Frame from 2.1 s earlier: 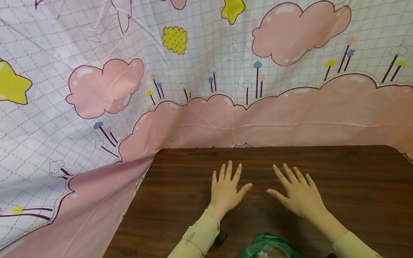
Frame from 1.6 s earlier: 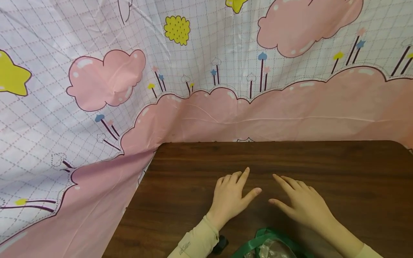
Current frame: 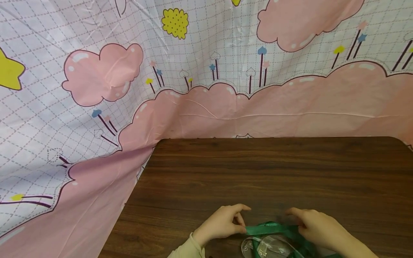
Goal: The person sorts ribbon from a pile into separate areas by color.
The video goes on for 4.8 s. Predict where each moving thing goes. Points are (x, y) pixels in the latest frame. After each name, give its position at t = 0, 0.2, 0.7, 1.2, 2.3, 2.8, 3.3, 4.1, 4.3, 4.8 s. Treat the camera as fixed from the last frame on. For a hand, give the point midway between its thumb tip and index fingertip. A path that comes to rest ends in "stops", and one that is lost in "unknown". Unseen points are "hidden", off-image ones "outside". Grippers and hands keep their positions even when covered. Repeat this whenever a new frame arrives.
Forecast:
green satin ribbon: (289, 230) (294, 225) (292, 212) (286, 200) (277, 175) stops
left hand: (251, 218) (244, 207) (229, 191) (216, 181) (206, 167) (206, 160) (200, 156) (234, 165) (250, 178) (272, 208)
right hand: (293, 219) (296, 216) (309, 208) (327, 196) (346, 164) (341, 164) (367, 165) (309, 171) (296, 181) (279, 202)

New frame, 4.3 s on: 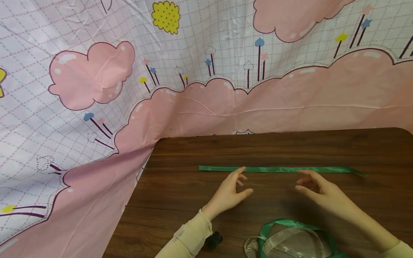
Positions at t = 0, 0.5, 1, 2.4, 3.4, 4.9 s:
green satin ribbon: (288, 223) (288, 223) (277, 223) (278, 194) (280, 184) (278, 169)
left hand: (251, 177) (274, 206) (274, 208) (258, 188) (229, 174) (210, 160)
right hand: (298, 178) (281, 200) (278, 209) (311, 176) (335, 173) (344, 161)

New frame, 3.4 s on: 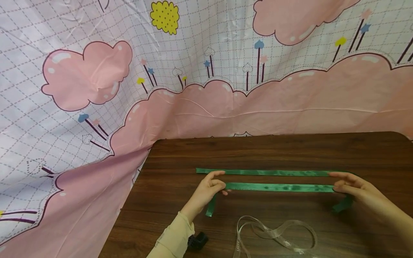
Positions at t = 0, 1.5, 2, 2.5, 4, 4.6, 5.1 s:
green satin ribbon: (279, 188) (277, 172) stops
sheer ribbon with "JUST FOR YOU" lettering: (274, 234) (274, 234) (274, 234) (274, 234) (274, 234) (279, 240) (277, 221)
left hand: (227, 177) (208, 163) (206, 165) (198, 163) (263, 209) (274, 225) (265, 207)
right hand: (333, 177) (342, 165) (341, 162) (360, 160) (288, 213) (286, 221) (291, 209)

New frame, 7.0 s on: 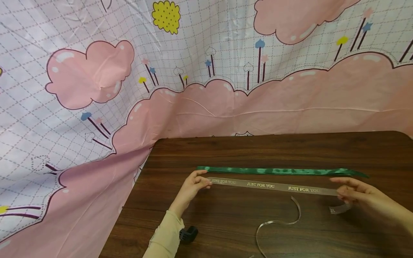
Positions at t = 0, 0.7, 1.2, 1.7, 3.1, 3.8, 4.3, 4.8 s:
sheer ribbon with gold motifs: (265, 223) (265, 223) (265, 223) (265, 223) (265, 223) (272, 235) (265, 233) (258, 223)
left hand: (211, 174) (206, 175) (211, 176) (197, 174) (259, 211) (264, 221) (261, 223) (252, 212)
right hand: (337, 183) (352, 180) (350, 184) (371, 178) (287, 198) (280, 220) (288, 205) (304, 194)

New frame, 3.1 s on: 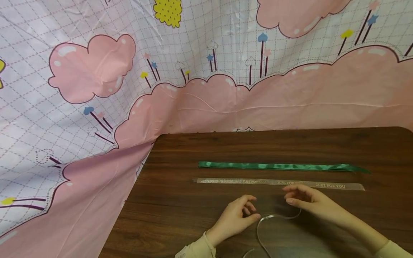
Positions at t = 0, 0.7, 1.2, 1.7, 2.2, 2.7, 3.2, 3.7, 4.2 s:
sheer ribbon with gold motifs: (266, 217) (271, 226) (267, 224) (266, 213) (266, 204) (273, 195) (275, 189) (277, 187) (278, 182)
left hand: (260, 206) (265, 216) (261, 217) (253, 206) (240, 198) (226, 188) (214, 178) (205, 174) (208, 174)
right hand: (288, 193) (281, 215) (289, 200) (305, 189) (315, 185) (329, 184) (345, 184) (353, 184) (349, 179)

